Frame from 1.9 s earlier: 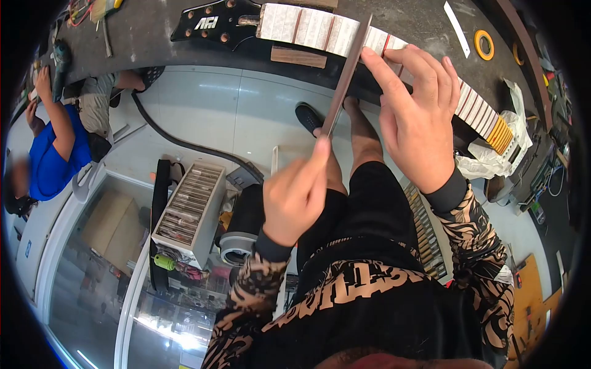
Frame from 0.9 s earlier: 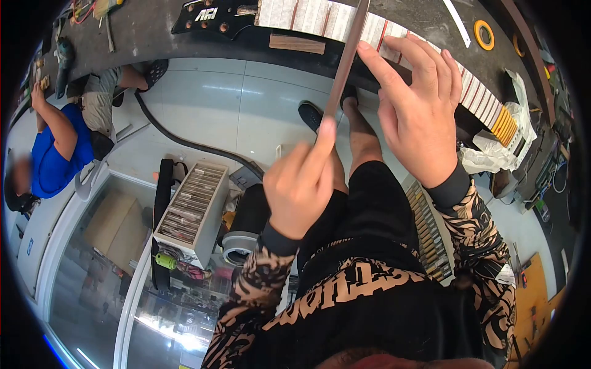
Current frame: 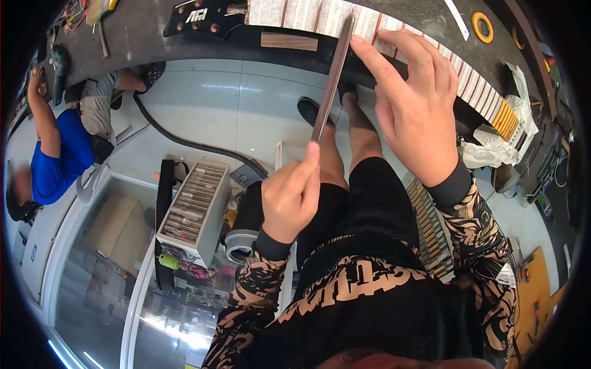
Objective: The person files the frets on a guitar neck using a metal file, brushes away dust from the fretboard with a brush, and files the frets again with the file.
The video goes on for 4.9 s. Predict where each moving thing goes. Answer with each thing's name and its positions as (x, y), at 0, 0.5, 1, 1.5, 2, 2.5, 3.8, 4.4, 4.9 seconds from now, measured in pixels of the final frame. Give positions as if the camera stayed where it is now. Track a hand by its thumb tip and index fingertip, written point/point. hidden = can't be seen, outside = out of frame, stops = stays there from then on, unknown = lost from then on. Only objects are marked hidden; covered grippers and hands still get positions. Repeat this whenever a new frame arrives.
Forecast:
large metal file with dark handle: (329, 97) (317, 126) (275, 88) (329, 80) (347, 52) (337, 78) (324, 119) (349, 22) (342, 35)
left hand: (313, 155)/(317, 127) (301, 191)/(296, 166) (264, 155)/(262, 123) (310, 158)/(303, 126) (327, 124)/(329, 90) (319, 145)/(323, 115) (304, 182)/(308, 164) (332, 106)/(343, 63) (322, 118)/(332, 80)

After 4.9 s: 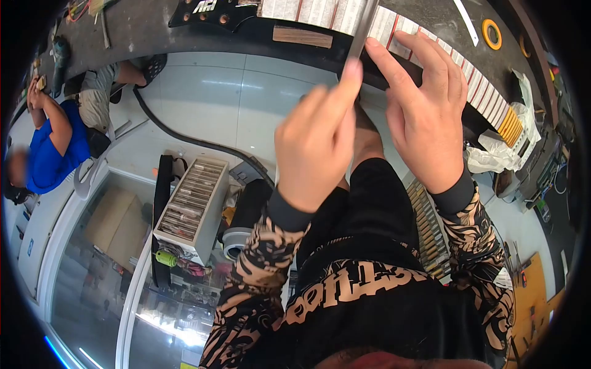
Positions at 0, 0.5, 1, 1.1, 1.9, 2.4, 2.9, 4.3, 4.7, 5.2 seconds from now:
large metal file with dark handle: (362, 32) (353, 52) (331, 114) (341, 89) (343, 76) (331, 109) (330, 111) (324, 109) (331, 83) (344, 11)
left hand: (337, 114)/(351, 76) (327, 134)/(338, 99) (307, 176)/(315, 156) (316, 159)/(326, 132) (318, 152)/(329, 122) (308, 175)/(316, 153) (311, 178)/(323, 148) (304, 179)/(314, 148) (305, 162)/(319, 127) (329, 75)/(321, 27)
right hand: (408, 93)/(370, 44) (406, 95)/(369, 44) (405, 95)/(368, 44) (405, 95)/(369, 44) (405, 97)/(367, 46) (404, 96)/(366, 45) (402, 100)/(363, 46) (397, 102)/(355, 44) stops

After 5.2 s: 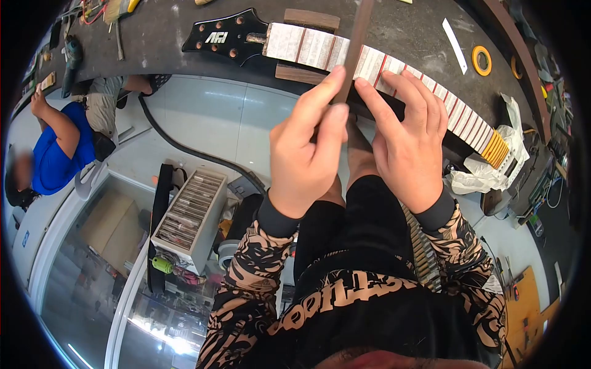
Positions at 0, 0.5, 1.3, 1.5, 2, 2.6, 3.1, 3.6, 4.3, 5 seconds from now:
large metal file with dark handle: (353, 57) (335, 122) (367, 42) (342, 109) (335, 121) (340, 106) (348, 88) (215, 164) (163, 40) (163, 40)
left hand: (338, 111)/(333, 70) (310, 184)/(314, 155) (342, 123)/(351, 82) (316, 171)/(326, 140) (312, 180)/(321, 151) (313, 179)/(323, 146) (320, 166)/(330, 129) (238, 212)/(228, 195) (177, 17)/(168, 11) (193, 11)/outside

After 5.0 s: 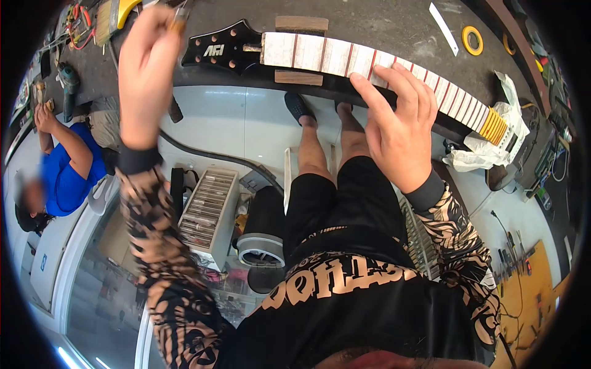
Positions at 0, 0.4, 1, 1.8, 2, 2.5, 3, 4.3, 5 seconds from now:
small thin file with wooden handle: (182, 13) (322, 98) (348, 64) (339, 98) (342, 91) (332, 130) (332, 133) (333, 128) (340, 104)
left hand: (179, 33)/(188, 19) (316, 127)/(308, 95) (340, 105)/(340, 78) (330, 135)/(333, 109) (331, 129)/(335, 101) (325, 150)/(328, 127) (325, 157)/(330, 135) (330, 146)/(335, 122) (334, 135)/(336, 110)

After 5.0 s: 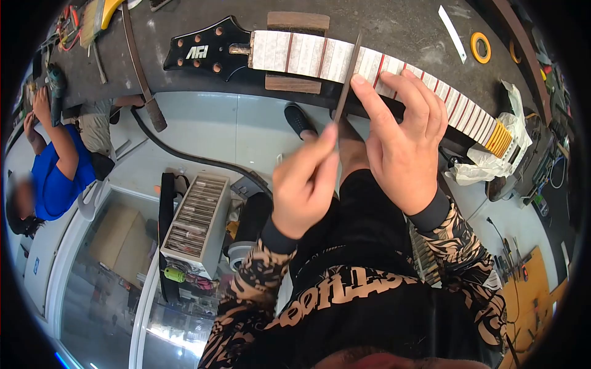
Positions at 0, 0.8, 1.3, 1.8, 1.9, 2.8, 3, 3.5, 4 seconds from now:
small thin file with wooden handle: (338, 115) (348, 82) (332, 138) (319, 157) (319, 153) (352, 69) (328, 148) (314, 154) (352, 70)
left hand: (331, 150)/(333, 123) (338, 129)/(341, 97) (326, 162)/(331, 137) (315, 182)/(317, 164) (315, 183)/(313, 165) (341, 118)/(346, 91) (324, 162)/(329, 139) (308, 182)/(310, 164) (342, 119)/(345, 90)

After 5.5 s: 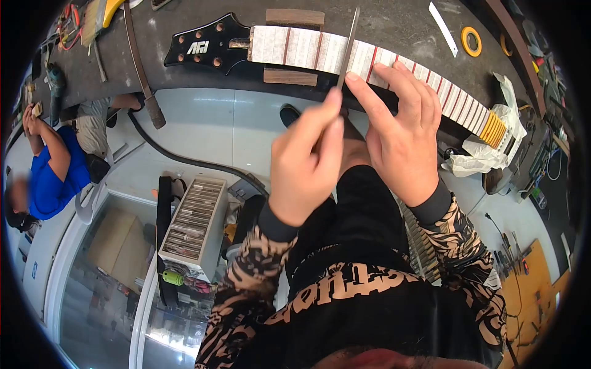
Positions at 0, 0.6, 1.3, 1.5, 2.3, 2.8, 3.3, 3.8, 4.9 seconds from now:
small thin file with wooden handle: (340, 83) (328, 138) (335, 109) (337, 101) (327, 130) (340, 79) (340, 82) (325, 119) (334, 109)
left hand: (331, 130)/(334, 103) (323, 161)/(331, 138) (328, 132)/(336, 108) (329, 140)/(337, 117) (325, 156)/(330, 133) (333, 128)/(339, 98) (330, 132)/(336, 102) (318, 146)/(326, 122) (331, 142)/(333, 121)

